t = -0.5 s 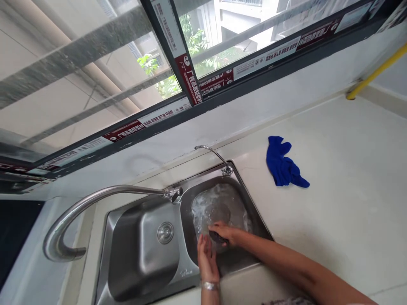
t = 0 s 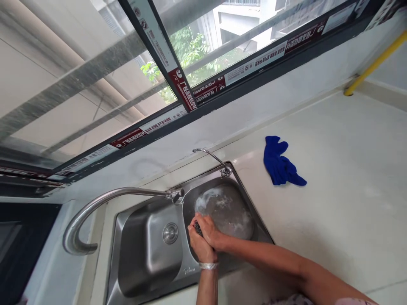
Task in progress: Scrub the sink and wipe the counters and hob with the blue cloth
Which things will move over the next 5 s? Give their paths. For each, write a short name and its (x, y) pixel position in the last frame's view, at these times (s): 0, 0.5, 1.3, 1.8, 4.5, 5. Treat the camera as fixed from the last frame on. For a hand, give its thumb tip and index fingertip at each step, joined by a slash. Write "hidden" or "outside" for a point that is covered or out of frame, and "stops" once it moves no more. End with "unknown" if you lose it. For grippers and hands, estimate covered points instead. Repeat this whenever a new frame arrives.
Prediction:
steel wool scrubber: (198, 228) (202, 233) (202, 272) (206, 277) (204, 279) (203, 276)
left hand: (191, 225)/(197, 218) (195, 240)/(195, 228) (193, 282)/(185, 262) (193, 278)/(194, 262) (197, 267)/(197, 261) (196, 264)/(197, 260)
right hand: (196, 215)/(190, 230) (205, 235)/(197, 228) (213, 279)/(199, 267) (214, 277)/(209, 273) unknown

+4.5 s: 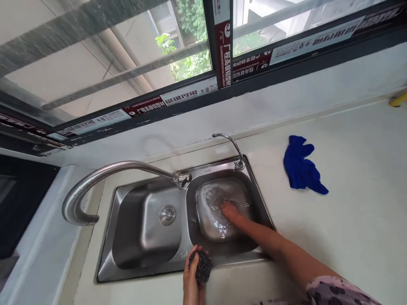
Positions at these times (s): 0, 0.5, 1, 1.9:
steel wool scrubber: (202, 267) (201, 263) (200, 262) (211, 243)
round metal sink drain stopper: hidden (222, 203) (216, 201) (218, 150)
left hand: (197, 254)/(195, 248) (195, 251)/(196, 247) (192, 251)/(194, 247) (215, 237)/(205, 229)

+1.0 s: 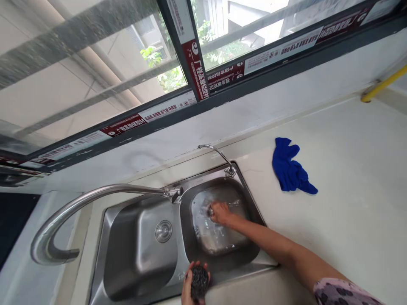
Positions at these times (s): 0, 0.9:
steel wool scrubber: (199, 281) (209, 259)
round metal sink drain stopper: (212, 211) (208, 159)
left hand: (190, 270)/(192, 265) (211, 253)/(201, 244)

